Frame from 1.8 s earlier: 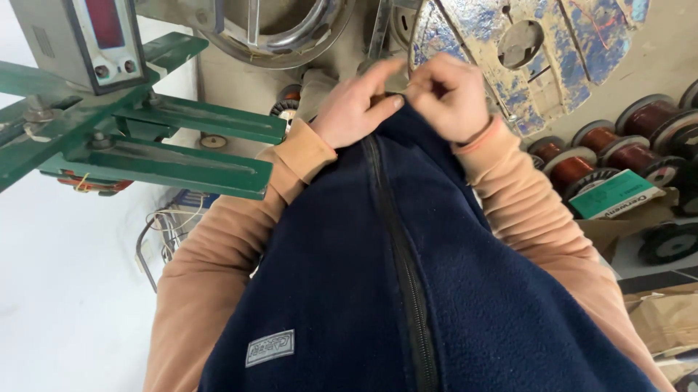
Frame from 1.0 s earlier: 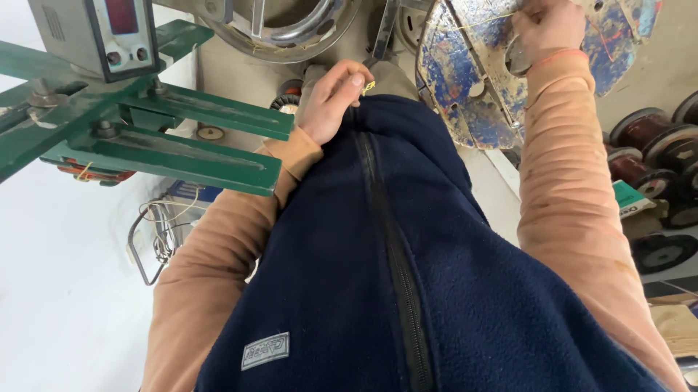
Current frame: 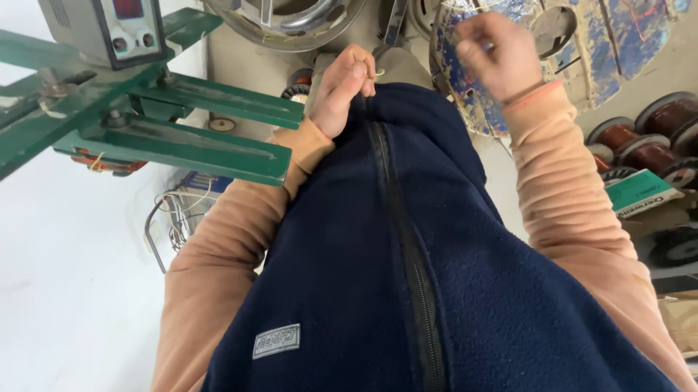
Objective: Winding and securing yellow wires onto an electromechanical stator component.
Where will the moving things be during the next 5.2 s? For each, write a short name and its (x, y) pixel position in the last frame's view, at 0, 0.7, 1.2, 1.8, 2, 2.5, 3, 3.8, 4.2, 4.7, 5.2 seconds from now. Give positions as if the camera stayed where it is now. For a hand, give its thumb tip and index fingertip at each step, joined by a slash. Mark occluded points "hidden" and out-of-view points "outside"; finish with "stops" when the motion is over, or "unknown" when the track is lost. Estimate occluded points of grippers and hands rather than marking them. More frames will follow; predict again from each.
yellow tie wire: (378, 74) (373, 93) (367, 111) (116, 126) (45, 146) outside (7, 145) (0, 109) outside outside (8, 116)
left hand: (362, 67)/(372, 75) (366, 70)/(375, 76) (357, 154)/(359, 132) (91, 145)/outside (64, 123)/outside (79, 131)/(92, 109) (69, 156)/(116, 72) (102, 146)/(128, 46) (112, 94)/(100, 28) (116, 52)/(123, 27) (129, 96)/(140, 81)
right hand: (463, 41)/(464, 33) (416, 78)/(413, 22) (390, 105)/(385, 98) (101, 140)/(125, 100) (48, 170)/(55, 125) (7, 176)/outside (18, 177)/(7, 136) (6, 111)/outside outside outside (16, 110)/outside

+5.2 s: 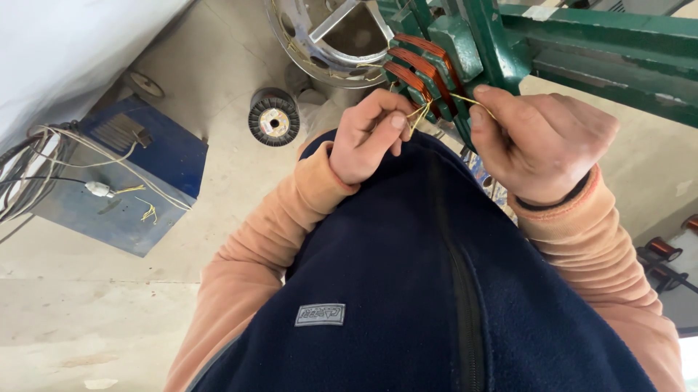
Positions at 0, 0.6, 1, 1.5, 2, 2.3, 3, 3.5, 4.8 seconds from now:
left hand: (399, 117)/(411, 115) (376, 120)/(375, 119) (371, 136)/(380, 136) (392, 129)/(386, 112) (400, 115)/(400, 107) (395, 102)/(394, 90) (390, 121)/(386, 108) (406, 110)/(399, 110) (409, 143)/(405, 95)
right hand: (479, 101)/(485, 90) (473, 97)/(477, 96) (471, 94)/(473, 94) (478, 98)/(479, 99) (475, 95)/(477, 96) (483, 97)/(481, 99) (474, 100)/(476, 99) (467, 98)/(475, 100) (475, 106)/(481, 101)

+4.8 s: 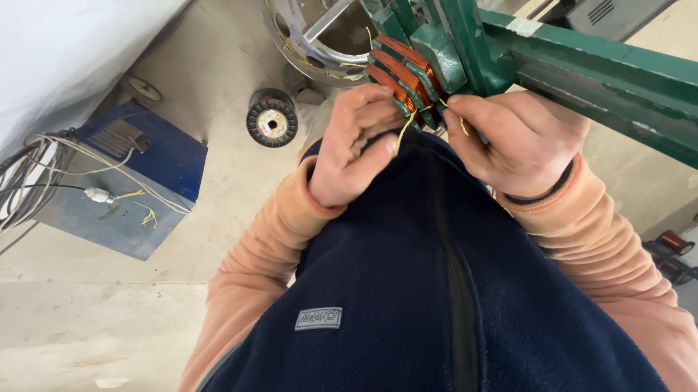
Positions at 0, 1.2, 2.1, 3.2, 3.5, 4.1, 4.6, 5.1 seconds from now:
yellow tie wire: (444, 105) (452, 109) (452, 106) (446, 79) (451, 82) (451, 94) (440, 103) (435, 90)
left hand: (391, 145)/(383, 96) (413, 190)/(407, 90) (426, 115)/(442, 93) (415, 115)/(426, 113) (436, 98)/(450, 45) (420, 104)/(433, 92) (426, 108)/(438, 97) (416, 113)/(444, 110)
right hand: (452, 106)/(456, 102) (458, 96)/(465, 102) (464, 106)/(476, 110) (465, 85)/(468, 83) (461, 97)/(471, 91) (461, 109)/(480, 76) (446, 113)/(455, 105) (443, 95)/(443, 81)

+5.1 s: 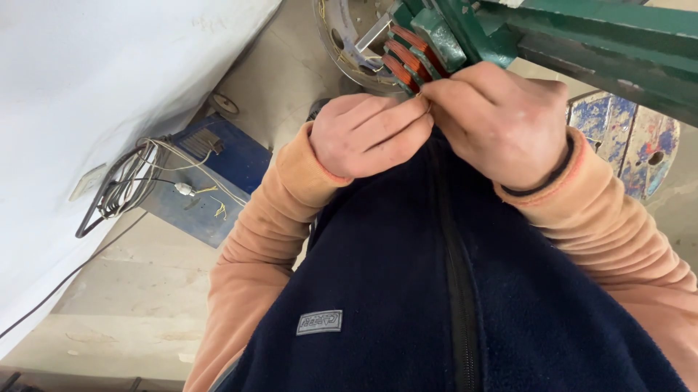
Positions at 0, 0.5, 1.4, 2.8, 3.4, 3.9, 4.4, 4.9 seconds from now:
yellow tie wire: (422, 96) (439, 94) (467, 92) (449, 101) (460, 100) hidden hidden hidden
yellow tie wire: hidden hidden hidden hidden hidden hidden (541, 110) (529, 118)
left hand: (406, 118)/(427, 116) (395, 127)/(400, 123) (431, 122)/(445, 105) (419, 98)/(436, 114) (396, 121)/(405, 116) (393, 165)/(392, 155) (454, 176)/(457, 172) (459, 167)/(470, 163)
right hand: (434, 99)/(427, 87) (483, 72)/(500, 89) (444, 134)/(459, 121) (451, 104)/(458, 95) (510, 72)/(523, 79) (434, 202)/(439, 191) (561, 136)/(567, 126) (535, 127)/(542, 128)

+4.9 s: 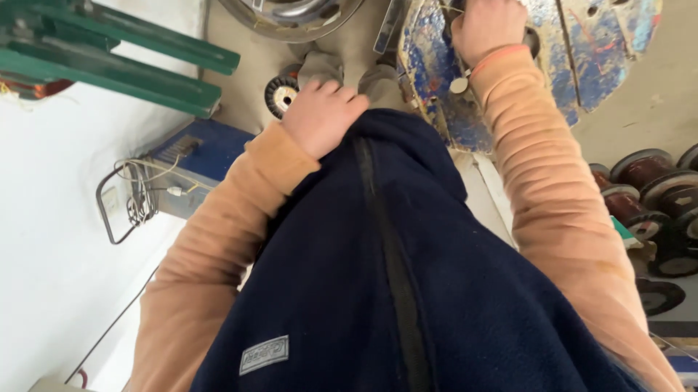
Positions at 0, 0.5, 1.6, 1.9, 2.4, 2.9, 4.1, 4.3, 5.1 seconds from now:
yellow tie wire: (449, 9) (383, 102) (246, 126) (168, 118) (168, 171) (145, 92) (125, 82) (142, 73) (148, 82)
left hand: (346, 117)/(358, 108) (367, 117)/(368, 115) (233, 147)/(234, 142) (201, 165)/(185, 155) (177, 166)/(154, 159) (204, 103)/(216, 52) (219, 65)/(227, 57) (210, 99)/(222, 90) (217, 127)/(223, 118)
right hand: (466, 15)/(475, 13) (406, 98)/(406, 92) (285, 102)/(285, 87) (304, 189)/(296, 151) (240, 157)/(239, 142) (238, 90)/(240, 101) (205, 75)/(197, 76) (218, 62)/(210, 74) (224, 77)/(217, 73)

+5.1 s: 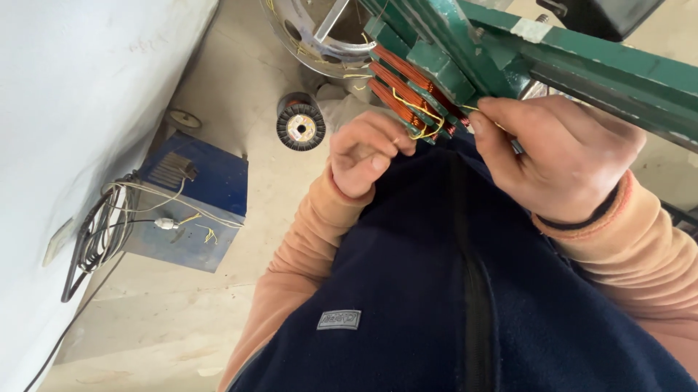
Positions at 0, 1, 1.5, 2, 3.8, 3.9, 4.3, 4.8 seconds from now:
yellow tie wire: (470, 108) (479, 103) (488, 99) (507, 87) hidden hidden (548, 172) (611, 116)
wooden cable reel with worn blue paint: (615, 114) (615, 114) (615, 114) (615, 114) (615, 114) (615, 114) (618, 121) (582, 122)
left hand: (385, 158)/(390, 152) (406, 114)/(393, 127) (403, 119)/(394, 125) (327, 134)/(305, 125) unknown
right hand: (487, 116)/(490, 111) (485, 110)/(490, 103) (497, 110)/(501, 97) (514, 100)/(528, 89) (609, 146)/(612, 143) (607, 150)/(609, 149) (628, 141)/(668, 129) (628, 150)/(618, 151)

